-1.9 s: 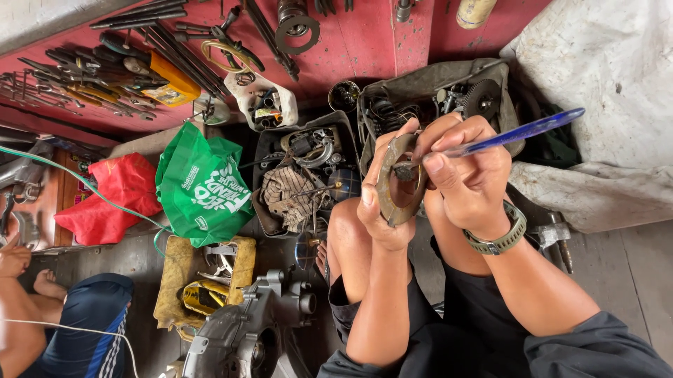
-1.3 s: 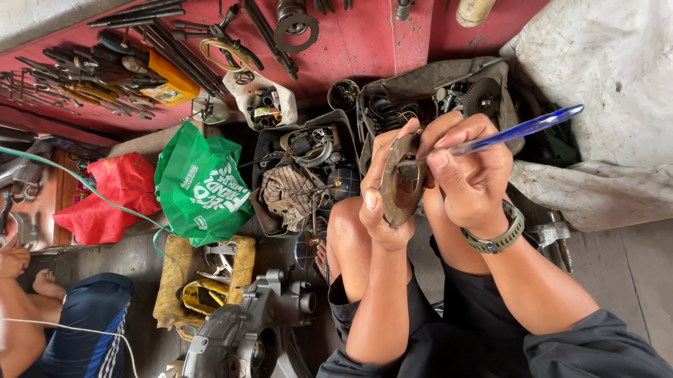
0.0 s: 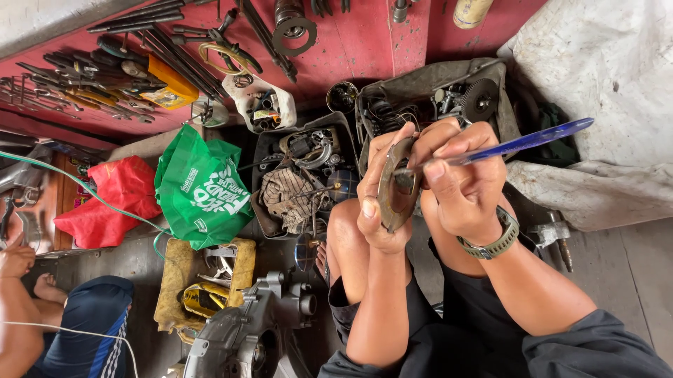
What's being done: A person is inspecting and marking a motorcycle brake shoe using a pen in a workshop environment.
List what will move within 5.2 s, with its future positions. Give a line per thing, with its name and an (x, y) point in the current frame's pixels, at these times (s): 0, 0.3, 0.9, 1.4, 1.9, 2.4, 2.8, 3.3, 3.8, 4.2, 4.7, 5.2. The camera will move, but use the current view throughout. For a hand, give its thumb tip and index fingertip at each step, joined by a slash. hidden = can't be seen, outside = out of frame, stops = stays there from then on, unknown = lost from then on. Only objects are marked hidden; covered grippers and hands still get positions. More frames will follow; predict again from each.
brown metal ring plate: (400, 184) (400, 183) (399, 178) (396, 170) (392, 170) stops
blue-handled toothbrush: (498, 150) (499, 146) (496, 147) (493, 142) (486, 150) (489, 149) (479, 157) (485, 153) (487, 152) (480, 155) (484, 153) (490, 149)
left hand: (371, 201)/(409, 126) (373, 201)/(411, 127) (362, 188)/(411, 123) (363, 181)/(411, 118) (358, 182)/(412, 125) stops
right hand: (430, 161)/(445, 160) (435, 158)/(448, 156) (430, 156)/(439, 155) (423, 148)/(415, 148) (416, 154)/(406, 155) (421, 155)/(409, 156) (412, 166)/(403, 165) (418, 160)/(409, 160) (419, 159)/(410, 158) (415, 161)/(406, 160) (417, 157)/(406, 159) (424, 156)/(414, 158)

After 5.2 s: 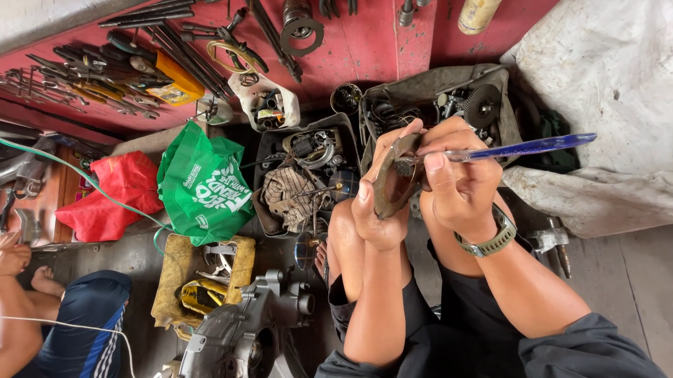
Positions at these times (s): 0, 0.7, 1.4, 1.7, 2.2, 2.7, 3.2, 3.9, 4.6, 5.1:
brown metal ring plate: (397, 175) (393, 176) (396, 176) (396, 177) (394, 177) (388, 176) stops
blue-handled toothbrush: (496, 152) (490, 158) (497, 154) (497, 155) (495, 156) (484, 165) (478, 170) (478, 173) stops
left hand: (360, 183)/(414, 126) (359, 184)/(414, 126) (359, 184)/(412, 125) (358, 182)/(412, 125) (358, 186)/(414, 127) (354, 185)/(410, 130) (353, 183)/(410, 126) (353, 182)/(411, 128) (345, 185)/(406, 127) (353, 183)/(408, 123)
right hand: (431, 157)/(420, 159) (422, 162)/(412, 162) (430, 160)/(419, 162) (428, 157)/(418, 158) (427, 160)/(415, 161) (413, 167)/(404, 168) (406, 181)/(399, 178) (405, 180)/(396, 176) (397, 189)/(388, 188) (400, 189)/(392, 188)

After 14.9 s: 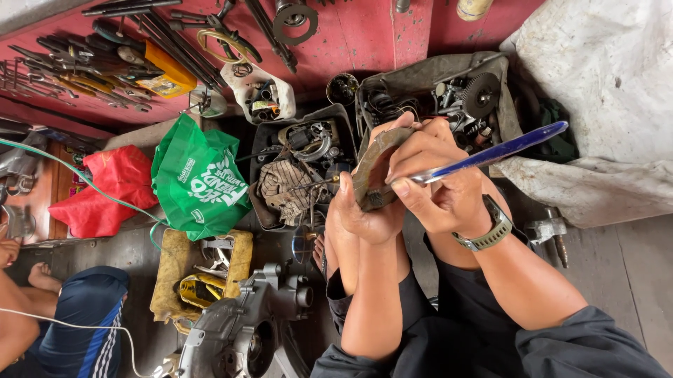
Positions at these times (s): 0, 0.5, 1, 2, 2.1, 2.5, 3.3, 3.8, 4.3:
left hand: (344, 177)/(406, 118) (348, 177)/(405, 118) (343, 178)/(402, 119) (340, 178)/(399, 127) (339, 177)/(395, 126) (341, 175)/(399, 123) stops
right hand: (395, 183)/(387, 186) (397, 180)/(389, 184) (402, 171)/(391, 169) (391, 180)/(385, 181) (394, 174)/(386, 173) (402, 166)/(391, 168) (403, 163)/(392, 163) (397, 171)/(388, 172) (392, 179)/(384, 178)

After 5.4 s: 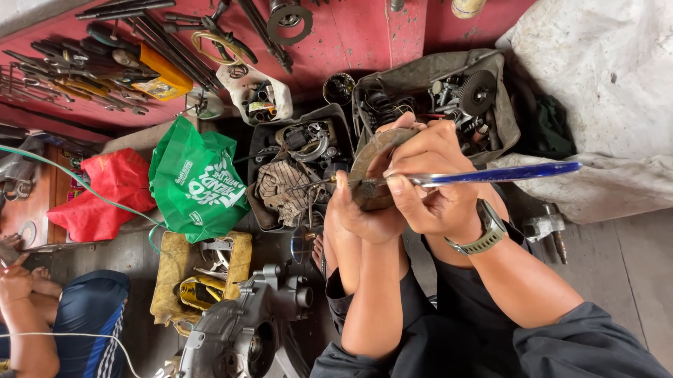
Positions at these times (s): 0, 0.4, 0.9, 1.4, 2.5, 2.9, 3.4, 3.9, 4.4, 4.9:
blue-handled toothbrush: (472, 176) (481, 170) (475, 175) (469, 177) (476, 183) (486, 174) (484, 174) (477, 170) stops
left hand: (338, 181)/(401, 123) (339, 177)/(402, 122) (341, 181)/(403, 121) (335, 189)/(403, 124) (348, 177)/(415, 119) (347, 178)/(412, 121) (349, 177)/(415, 121) (348, 170)/(415, 115) (351, 164)/(408, 112) (343, 175)/(408, 110)
right hand: (389, 178)/(385, 176) (399, 164)/(390, 164) (395, 173)/(386, 174) (388, 178)/(380, 177) (394, 182)/(385, 176) (407, 164)/(395, 164) (405, 165)/(394, 166) (401, 167)/(389, 164) stops

